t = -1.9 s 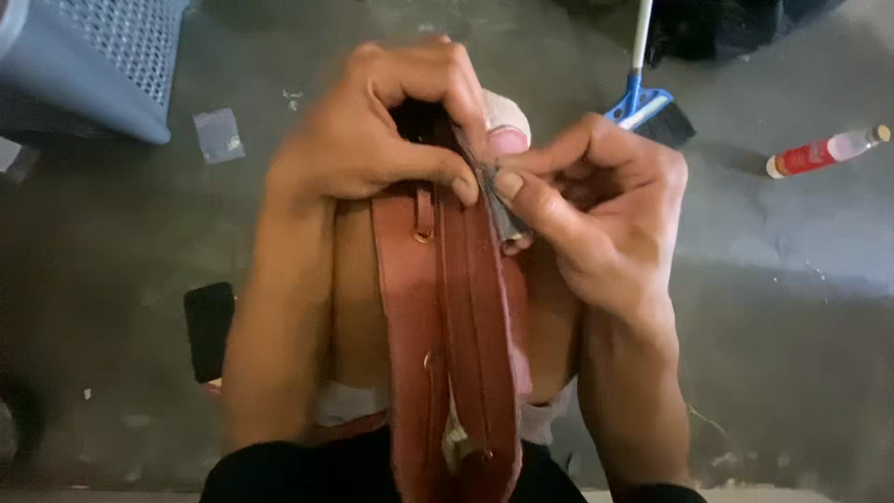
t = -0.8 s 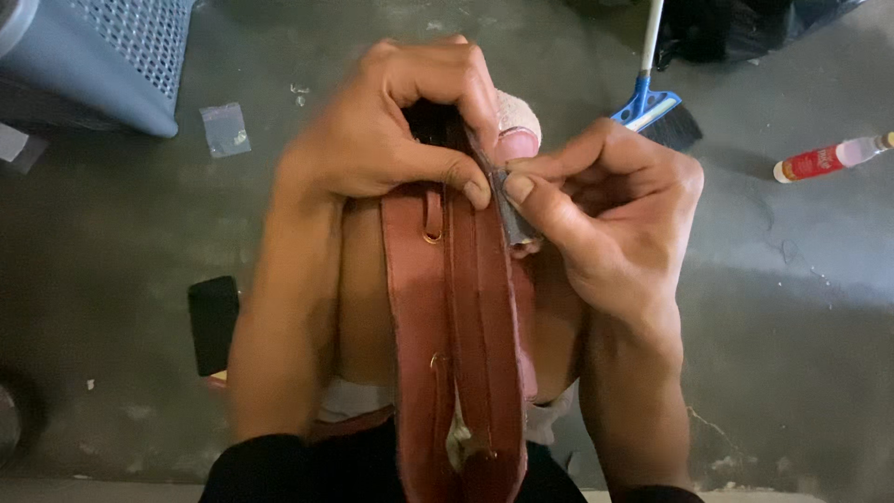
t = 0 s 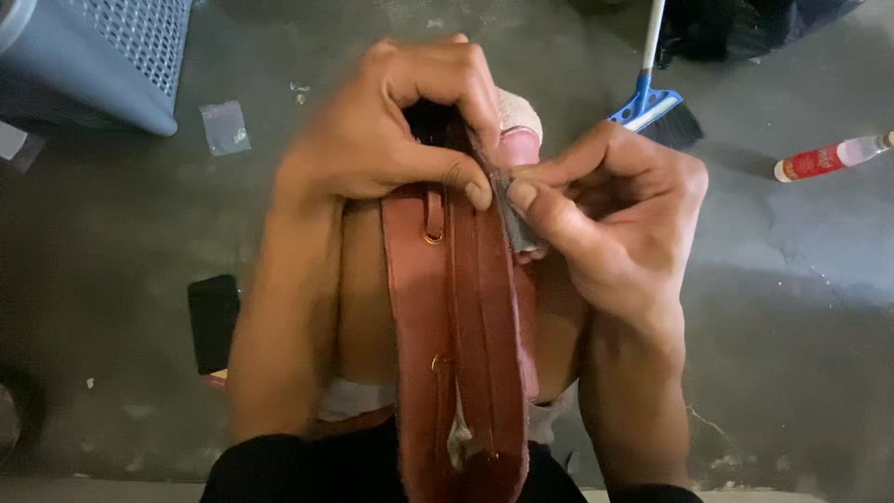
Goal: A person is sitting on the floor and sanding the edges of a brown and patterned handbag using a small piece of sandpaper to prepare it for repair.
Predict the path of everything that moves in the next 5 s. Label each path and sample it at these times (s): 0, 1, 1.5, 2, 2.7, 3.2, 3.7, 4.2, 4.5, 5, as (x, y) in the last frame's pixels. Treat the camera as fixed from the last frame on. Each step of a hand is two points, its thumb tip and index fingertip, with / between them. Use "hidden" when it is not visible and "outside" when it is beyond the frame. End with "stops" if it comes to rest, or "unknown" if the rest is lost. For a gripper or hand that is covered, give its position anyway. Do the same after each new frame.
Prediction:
small gray piece of sandpaper: (518, 224) (519, 225) (519, 225) (519, 224) (555, 213) (516, 219) (516, 225) (520, 231) (516, 248) (518, 254)
right hand: (519, 173)/(526, 180) (516, 184)/(532, 191) (518, 181)/(531, 192) (522, 179)/(534, 188) (574, 177)/(582, 182) (522, 177)/(530, 181) (519, 182)/(527, 186) (521, 190)/(531, 202) (515, 199)/(530, 203) (519, 204)/(529, 210)

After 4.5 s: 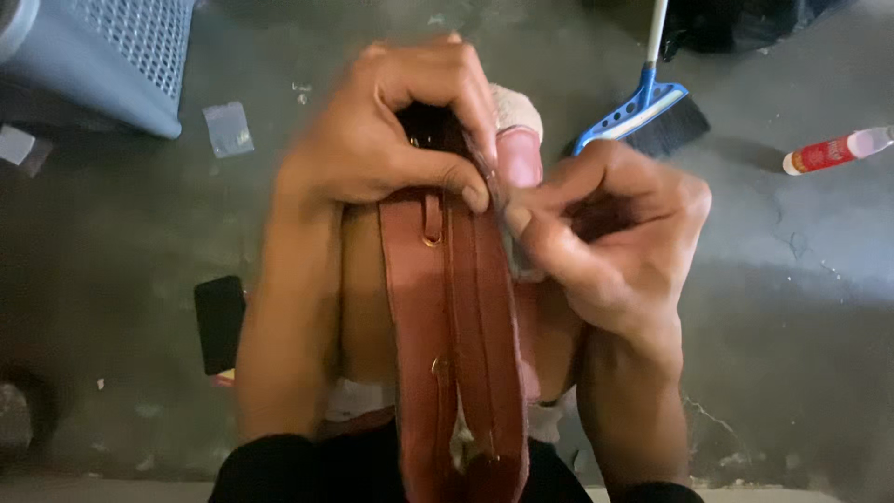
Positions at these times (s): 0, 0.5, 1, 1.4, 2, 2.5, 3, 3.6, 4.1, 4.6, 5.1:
small gray piece of sandpaper: (517, 246) (519, 252) (522, 249) (517, 253) (516, 258) (513, 272) (518, 255) (520, 258) (516, 262) (560, 228) (514, 254)
left hand: (506, 198)/(485, 157) (506, 201)/(483, 159) (505, 202)/(482, 161) (506, 197)/(483, 160) (509, 194)/(484, 158) (507, 188)/(481, 157) (505, 183)/(482, 146) (507, 182)/(481, 145) (510, 175)/(484, 145) (500, 185)/(480, 149) (504, 181)/(479, 148)
right hand: (515, 195)/(530, 200) (520, 201)/(530, 207) (522, 200)/(536, 208) (521, 201)/(532, 208) (518, 216)/(532, 217) (510, 229)/(527, 230) (518, 219)/(531, 222) (519, 224)/(531, 233) (517, 228)/(529, 231) (573, 190)/(586, 192) (514, 196)/(525, 204)

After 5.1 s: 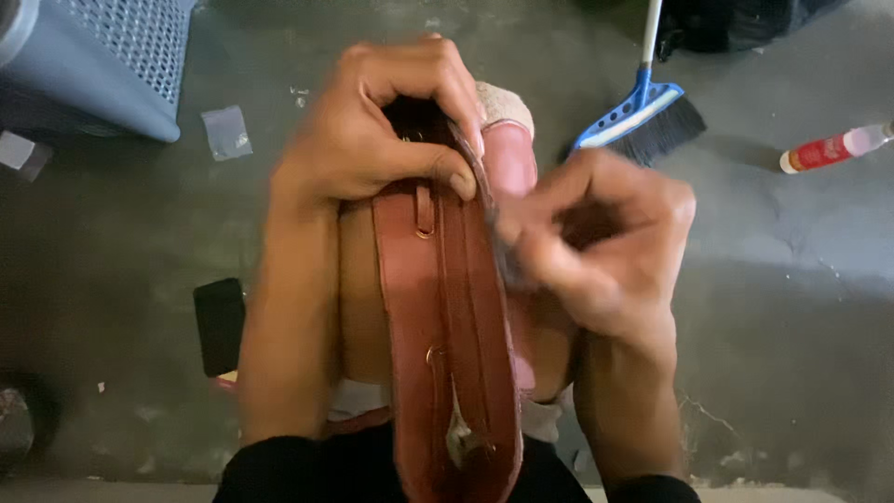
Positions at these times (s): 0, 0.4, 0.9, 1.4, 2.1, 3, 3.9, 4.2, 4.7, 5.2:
brown and patterned handbag: (448, 286) (449, 286) (448, 289) (450, 287) (452, 283) (442, 288) (444, 296) (440, 299) stops
small gray piece of sandpaper: (506, 257) (505, 272) (500, 265) (496, 259) (495, 253) (477, 287) (640, 199) (644, 229) hidden hidden
left hand: (495, 187)/(471, 155) (498, 186)/(473, 153) (492, 186)/(470, 155) (494, 184)/(472, 154) (492, 182)/(471, 153) (480, 180)/(455, 147) (478, 213)/(456, 174) (457, 230)/(445, 186) (463, 227)/(444, 183) (447, 196)/(440, 189)
right hand: (505, 201)/(515, 209) (506, 218)/(519, 224) (497, 228)/(513, 224) (494, 225)/(510, 227) (494, 230)/(514, 243) (484, 236)/(502, 240) (673, 174)/(658, 177) (675, 214)/(669, 210) (503, 381)/(463, 361) (507, 274)/(448, 264)

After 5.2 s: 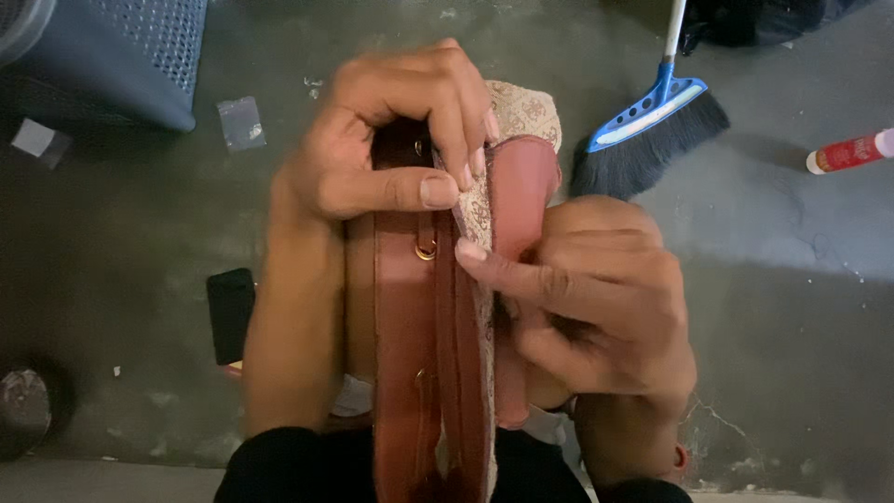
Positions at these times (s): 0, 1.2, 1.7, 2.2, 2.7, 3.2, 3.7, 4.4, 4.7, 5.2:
brown and patterned handbag: (447, 299) (448, 301) (449, 317) (436, 322) (449, 327) (450, 325) (457, 312) (497, 283) (495, 285) (479, 290)
small gray piece of sandpaper: hidden hidden (519, 296) (525, 299) (519, 274) (517, 275) (572, 282) (605, 196) (587, 264) (544, 259)
left hand: (463, 192)/(454, 184) (438, 159)/(466, 192) (451, 167)/(495, 160) (473, 247)/(476, 227) (493, 275)/(482, 239) (489, 268)/(483, 230) (503, 232)/(488, 199) (514, 154)/(497, 142) (511, 157)/(497, 143) (505, 177)/(490, 152)
right hand: (523, 275)/(462, 263) (527, 248)/(479, 241) (533, 295)/(532, 240) (525, 277)/(529, 256) (521, 243)/(532, 235) (520, 250)/(536, 233) (578, 264)/(583, 240) (620, 174)/(626, 172) (600, 243)/(613, 229) (549, 251)/(562, 236)

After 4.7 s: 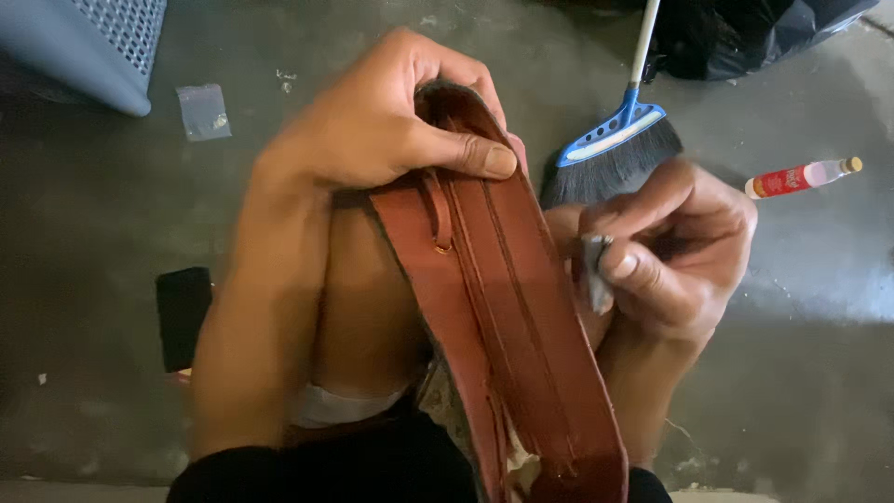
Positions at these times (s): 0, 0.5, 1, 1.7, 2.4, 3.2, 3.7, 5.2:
brown and patterned handbag: (496, 291) (481, 296) (472, 299) (461, 306) stops
small gray piece of sandpaper: (596, 272) (549, 266) (554, 317) (529, 387) (522, 373) (519, 324) (516, 305) (519, 303)
left hand: (519, 165)/(504, 151) (512, 184)/(497, 159) (510, 193)/(496, 164) (504, 221)/(496, 190) (503, 221)/(492, 194) (504, 220)/(495, 186) (496, 224)/(492, 192) (495, 228)/(493, 193)
right hand: (615, 252)/(619, 239) (556, 259)/(566, 245) (549, 280)/(550, 259) (548, 334)/(540, 332) (541, 333)/(527, 319) (546, 328)/(525, 315) (533, 307)/(521, 300) (528, 297)/(512, 274)

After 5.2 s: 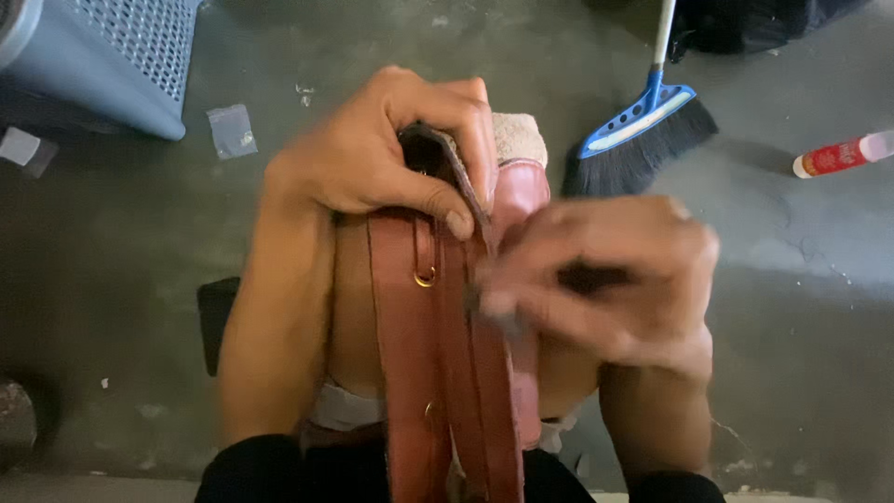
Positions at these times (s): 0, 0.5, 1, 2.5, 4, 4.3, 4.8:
small gray piece of sandpaper: (496, 314) (488, 329) (485, 354) (483, 378) hidden (565, 262) (569, 264)
left hand: (480, 237)/(476, 202) (481, 239)/(475, 205) (475, 236)/(468, 204) (478, 236)/(469, 201) (475, 221)/(465, 188) (474, 220)/(463, 190) (475, 242)/(470, 208)
right hand: (503, 309)/(491, 285) (510, 335)/(498, 329) (485, 346)/(486, 314) (496, 363)/(490, 343) (501, 394)/(492, 367) (562, 239)/(586, 219) (584, 240)/(595, 219)

